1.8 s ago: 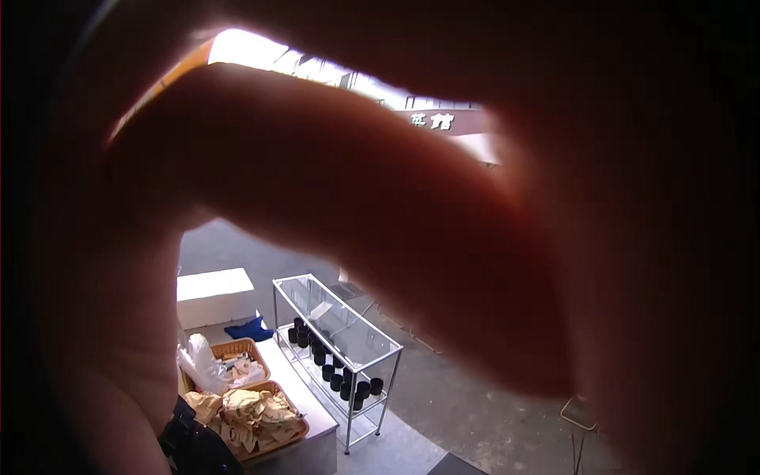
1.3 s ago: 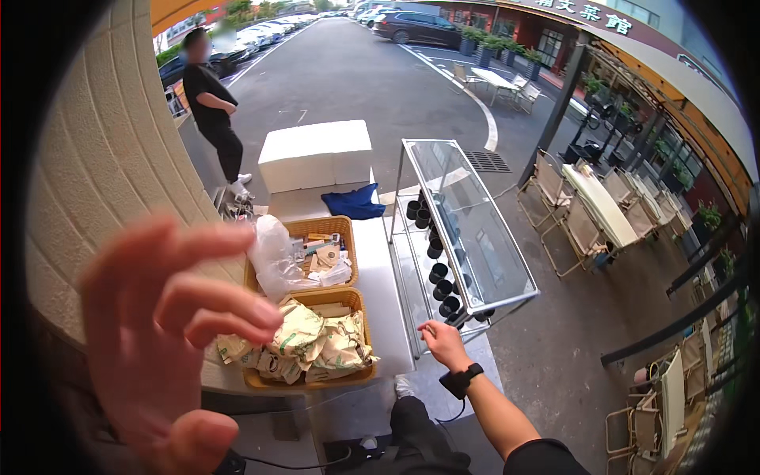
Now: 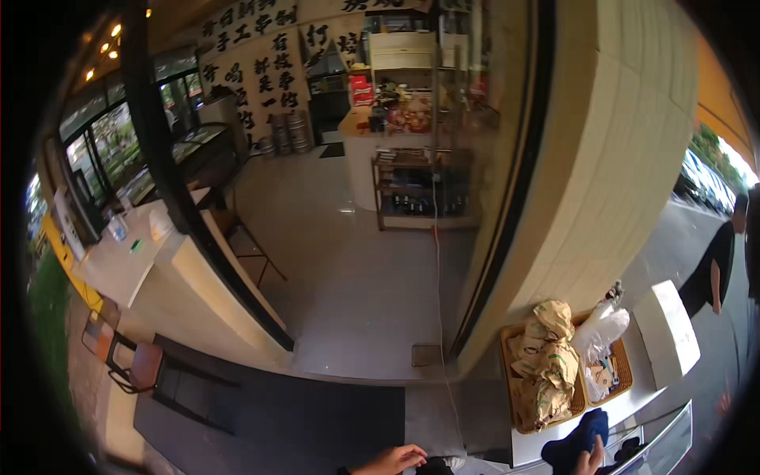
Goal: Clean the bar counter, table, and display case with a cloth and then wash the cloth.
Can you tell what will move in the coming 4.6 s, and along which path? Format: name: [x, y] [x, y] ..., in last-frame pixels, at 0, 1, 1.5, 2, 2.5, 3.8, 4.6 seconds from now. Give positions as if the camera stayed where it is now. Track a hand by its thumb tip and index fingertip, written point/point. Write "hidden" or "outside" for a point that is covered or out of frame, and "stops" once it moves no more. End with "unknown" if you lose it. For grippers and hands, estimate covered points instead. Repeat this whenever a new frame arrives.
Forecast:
blue cleaning cloth: [576, 443] [338, 281] [269, 215] [242, 180] [268, 163] [192, 163] [148, 190]
wood-seat metal bar stool: [234, 232] [234, 232] [234, 232] [234, 232] [215, 224] [210, 189] [210, 189]
crumpled white tissue: hidden [249, 338] [275, 230] [237, 199] [253, 225] hidden hidden
left hand: [418, 456]/[423, 453] [255, 386]/[262, 370] [277, 235]/[280, 235] [245, 192]/[243, 195] [242, 226]/[250, 223] [302, 247]/[303, 242] [256, 150]/[258, 152]
right hand: [582, 450]/[594, 435] [272, 348]/[266, 344] [277, 243]/[276, 228] [254, 189]/[254, 190] [264, 157]/[265, 159] [188, 165]/[188, 166] [154, 215]/[151, 220]

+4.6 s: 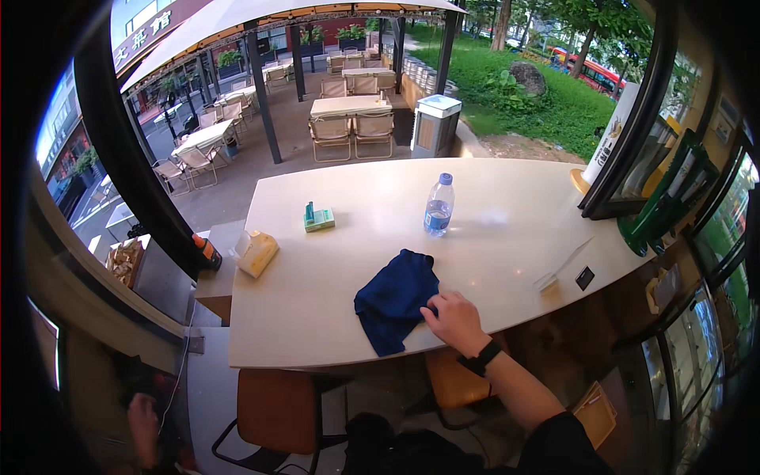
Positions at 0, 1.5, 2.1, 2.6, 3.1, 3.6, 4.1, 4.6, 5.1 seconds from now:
blue cleaning cloth: [395, 299] [423, 188] [429, 272] [354, 304] [429, 294] [463, 265] [346, 238] [291, 203] [310, 239]
clear plastic water bottle: [439, 207] [302, 264] [305, 268] [329, 180] [360, 171] stops
green cigarette pack with lighter: [318, 218] [318, 218] [318, 218] [318, 218] [318, 218] [327, 215] [262, 284] [268, 269] [262, 280]
yellow tissue pack: [256, 253] [256, 253] [256, 253] [256, 253] [256, 253] [256, 253] [256, 253] [256, 253] [245, 275]
left hand: [148, 403]/[151, 405] [315, 285]/[292, 253] [318, 285]/[294, 260] [340, 202]/[322, 177] [368, 180]/[347, 165] [341, 238]/[330, 216] [289, 315]/[269, 294] [293, 298]/[274, 276] [289, 304]/[271, 286]
right hand: [417, 314]/[428, 307] [400, 185]/[414, 173] [416, 306]/[405, 277] [352, 344]/[329, 325] [416, 318]/[413, 290] [442, 277]/[449, 251] [324, 252]/[323, 227] [279, 219]/[273, 204] [302, 263]/[286, 245]

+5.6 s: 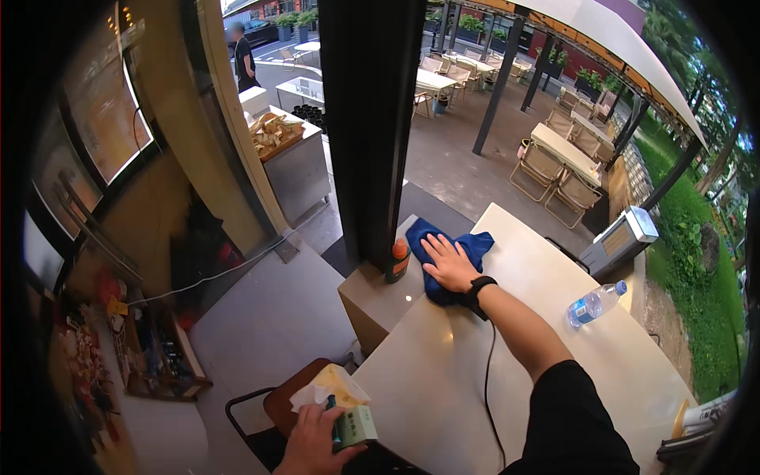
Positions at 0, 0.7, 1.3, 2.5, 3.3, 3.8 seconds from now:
blue cleaning cloth: [449, 261] [436, 381] [533, 435] [430, 407] outside outside
green cigarette pack with lighter: [351, 425] [446, 331] [486, 286] [472, 314] stops
yellow tissue pack: [332, 389] [414, 299] [454, 259] [459, 269] stops
orange QR code sign stand: outside outside outside outside outside [647, 419]
left hand: [361, 443]/[343, 411] [428, 352]/[421, 314] [478, 307]/[470, 280] [424, 328]/[417, 312] outside [628, 417]/[626, 412]
right hand: [426, 269]/[425, 243] [403, 409]/[395, 376] [506, 444]/[525, 415] [395, 428]/[394, 393] outside outside

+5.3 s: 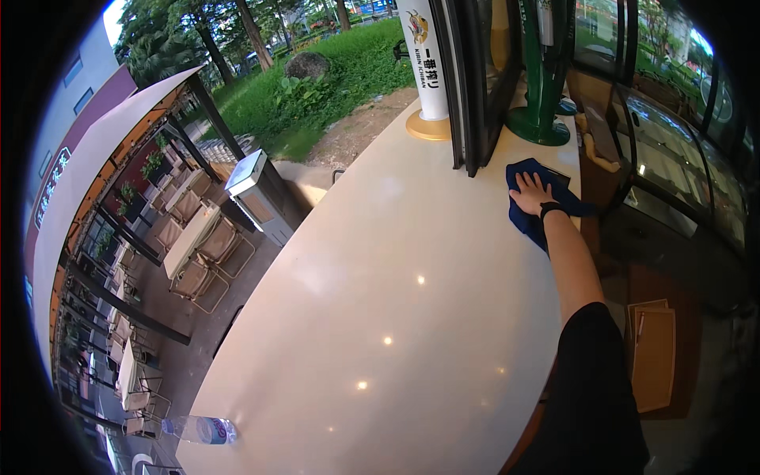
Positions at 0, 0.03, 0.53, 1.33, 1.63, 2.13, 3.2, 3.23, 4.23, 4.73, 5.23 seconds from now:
blue cleaning cloth: [540, 199] [540, 199] [521, 221] [433, 218] [291, 282] [401, 415] [466, 433] [470, 420] [468, 440] [501, 233] [341, 242]
orange QR code sign stand: hidden hidden [283, 473] outside outside outside hidden hidden [243, 430] [264, 471] outside
right hand: [510, 191]/[518, 174] [509, 191]/[516, 174] [505, 213]/[505, 198] [406, 220]/[413, 200] [270, 301]/[268, 279] [404, 435]/[371, 414] [457, 451]/[430, 426] [453, 431]/[433, 402] [457, 457]/[435, 434] [473, 227]/[477, 202] [311, 255]/[309, 236]

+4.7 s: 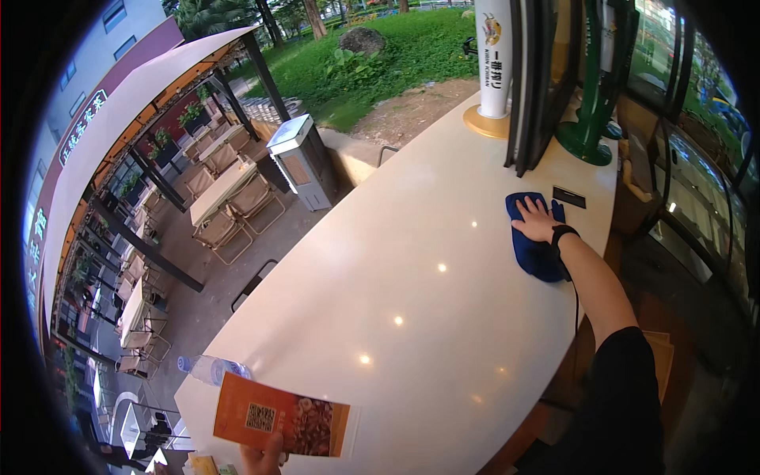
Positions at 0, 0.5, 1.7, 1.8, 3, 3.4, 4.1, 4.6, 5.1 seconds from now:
blue cleaning cloth: [537, 234] [388, 215] [558, 310] [557, 309] [560, 307] [556, 302] [485, 340] outside outside
orange QR code sign stand: [285, 419] [249, 435] [492, 165] [493, 163] [494, 152] [508, 148] [515, 163] stops
left hand: [278, 437]/[281, 427] [258, 464]/[259, 457] [480, 174]/[475, 164] [480, 173]/[475, 162] [500, 199]/[489, 183] [508, 202]/[497, 177] outside outside outside
right hand: [513, 223]/[519, 202] [357, 222]/[357, 204] [540, 324]/[539, 290] [539, 323]/[537, 290] [540, 324]/[538, 290] [538, 314]/[535, 281] [461, 339]/[453, 309] outside outside

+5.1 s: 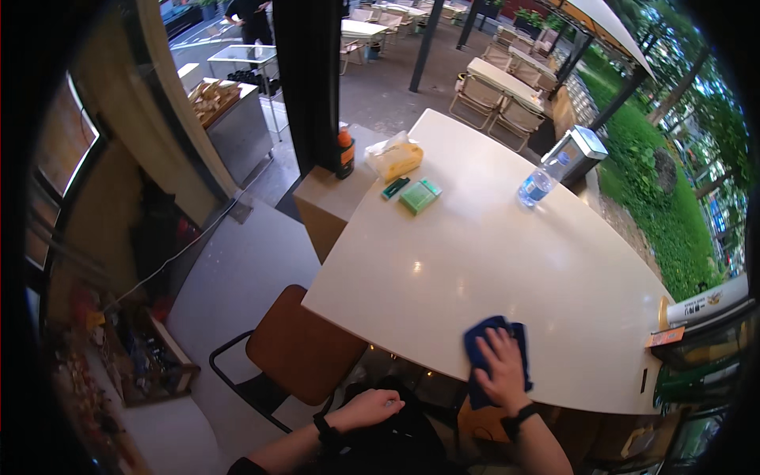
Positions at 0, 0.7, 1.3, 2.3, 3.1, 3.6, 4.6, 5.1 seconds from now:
blue cleaning cloth: [496, 359] [398, 292] [319, 304] outside outside outside outside outside
left hand: [402, 404]/[395, 409] [363, 446]/[367, 457] outside outside outside outside outside outside
right hand: [478, 372]/[482, 341] [369, 303]/[363, 269] [313, 320]/[295, 297] unknown

